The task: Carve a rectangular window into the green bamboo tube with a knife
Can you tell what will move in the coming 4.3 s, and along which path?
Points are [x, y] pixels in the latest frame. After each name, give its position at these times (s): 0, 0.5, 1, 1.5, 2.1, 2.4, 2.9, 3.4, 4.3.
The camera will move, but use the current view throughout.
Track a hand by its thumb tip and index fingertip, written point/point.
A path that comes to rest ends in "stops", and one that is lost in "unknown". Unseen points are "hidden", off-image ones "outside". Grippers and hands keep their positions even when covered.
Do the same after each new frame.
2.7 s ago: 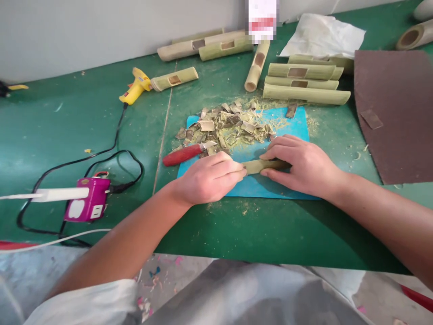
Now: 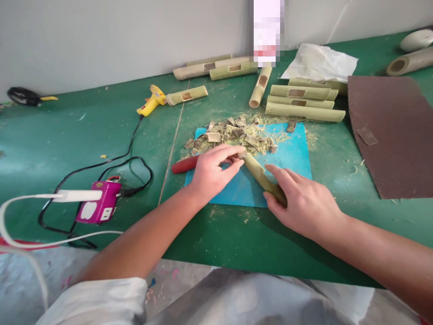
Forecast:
green bamboo tube: [267, 181] [266, 182] [266, 183] [269, 181] [270, 175] [269, 173] [275, 175] [279, 174] [274, 178]
small brown sandpaper piece: [236, 157] [241, 161] [242, 161] [243, 162] [232, 159] [232, 159] [244, 169] [244, 177] hidden
left hand: [241, 159]/[245, 152] [244, 159]/[246, 159] [241, 160]/[246, 161] [245, 163]/[247, 160] [239, 160]/[241, 158] [242, 161]/[241, 158] [248, 169]/[248, 169] [248, 180]/[251, 176] [249, 190]/[252, 190]
right hand: [271, 191]/[267, 168] [270, 191]/[265, 171] [269, 192]/[265, 172] [269, 191]/[283, 191] [269, 184]/[282, 176] [265, 180]/[265, 168] [278, 181]/[268, 174] [263, 182]/[262, 173] [263, 186]/[263, 180]

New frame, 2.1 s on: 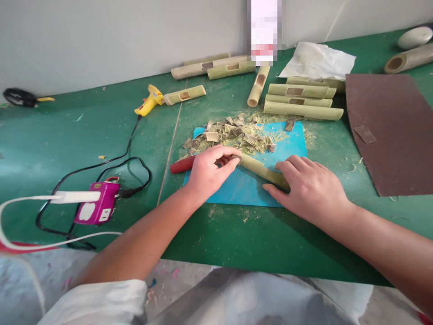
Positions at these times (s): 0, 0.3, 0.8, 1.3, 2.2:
small brown sandpaper piece: [231, 158] [231, 158] [242, 168] [243, 176] hidden
left hand: [238, 159]/[240, 157] [240, 160]/[240, 157] [247, 169]/[247, 169] [246, 179]/[250, 176] [248, 189]/[251, 190]
right hand: [268, 183]/[280, 175] [264, 179]/[263, 167] [277, 180]/[266, 173] [262, 181]/[261, 173] [262, 186]/[262, 179]

